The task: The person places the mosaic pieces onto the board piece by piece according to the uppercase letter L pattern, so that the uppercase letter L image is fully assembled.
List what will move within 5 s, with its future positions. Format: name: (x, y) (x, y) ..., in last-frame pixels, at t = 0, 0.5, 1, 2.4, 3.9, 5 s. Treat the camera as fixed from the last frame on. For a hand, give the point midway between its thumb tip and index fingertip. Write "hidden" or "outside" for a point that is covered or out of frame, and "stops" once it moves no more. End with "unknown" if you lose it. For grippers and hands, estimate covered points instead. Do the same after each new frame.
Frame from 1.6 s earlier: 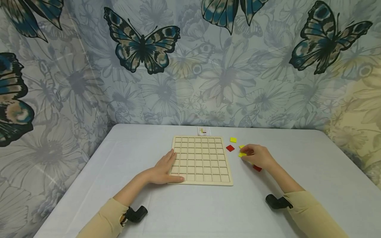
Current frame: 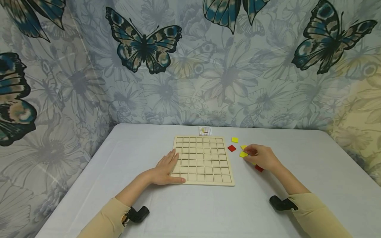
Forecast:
yellow square tile: (243, 155) (239, 154) (226, 151) (196, 145) stops
right hand: (250, 155) (246, 153) (234, 152) (202, 146) (199, 146) (221, 136)

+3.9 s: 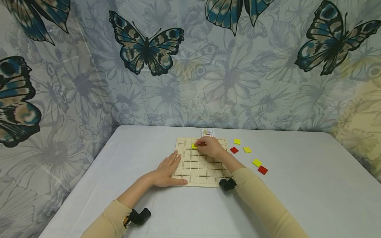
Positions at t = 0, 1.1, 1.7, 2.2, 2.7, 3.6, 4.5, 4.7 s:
yellow square tile: (238, 141) hidden hidden (236, 141) (237, 142) (236, 143) (222, 145) (219, 146)
right hand: (201, 147) (223, 137) (235, 138) (242, 140) (243, 142) (242, 143) (229, 145) (224, 147)

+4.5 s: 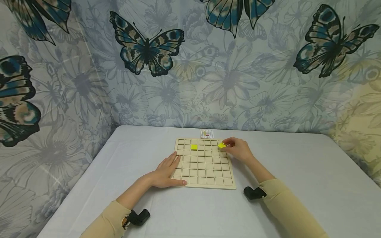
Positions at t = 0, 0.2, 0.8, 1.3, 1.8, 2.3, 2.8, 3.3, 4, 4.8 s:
yellow square tile: (221, 145) (218, 147) (208, 151) (200, 153) (196, 153) stops
right hand: (228, 146) (224, 148) (213, 152) (205, 154) (202, 153) (201, 154) (200, 154) (205, 151) (220, 151) (241, 150)

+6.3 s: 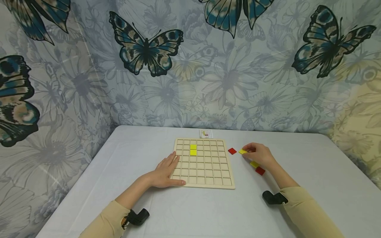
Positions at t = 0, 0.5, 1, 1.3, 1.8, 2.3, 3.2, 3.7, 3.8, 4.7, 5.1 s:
yellow square tile: (242, 152) (242, 153) (239, 154) (234, 155) (223, 158) (212, 160) (197, 159) (194, 158) stops
right hand: (249, 153) (249, 154) (245, 155) (240, 156) (229, 159) (218, 161) (203, 160) stops

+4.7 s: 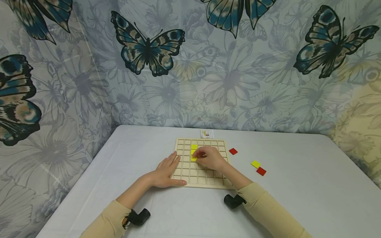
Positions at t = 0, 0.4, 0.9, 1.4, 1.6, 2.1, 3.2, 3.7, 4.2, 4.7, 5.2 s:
yellow square tile: (256, 164) (256, 164) (256, 164) hidden hidden hidden (251, 164) (248, 164) (237, 164) (226, 165) (216, 166)
right hand: (200, 159) (203, 159) (218, 159) (233, 159) (239, 160) (254, 162) (256, 165) (254, 165) (242, 165) (231, 166) (221, 167)

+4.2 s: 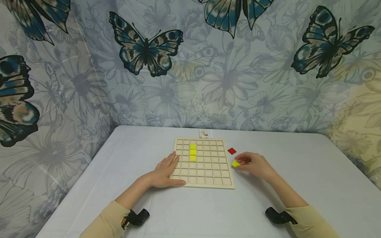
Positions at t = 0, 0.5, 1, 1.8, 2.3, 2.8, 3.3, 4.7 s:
yellow square tile: (236, 164) (225, 165) (215, 166) (199, 166) (194, 166) stops
right hand: (241, 164) (230, 166) (220, 167) (203, 167) (199, 167) (198, 167) (198, 167) (222, 153)

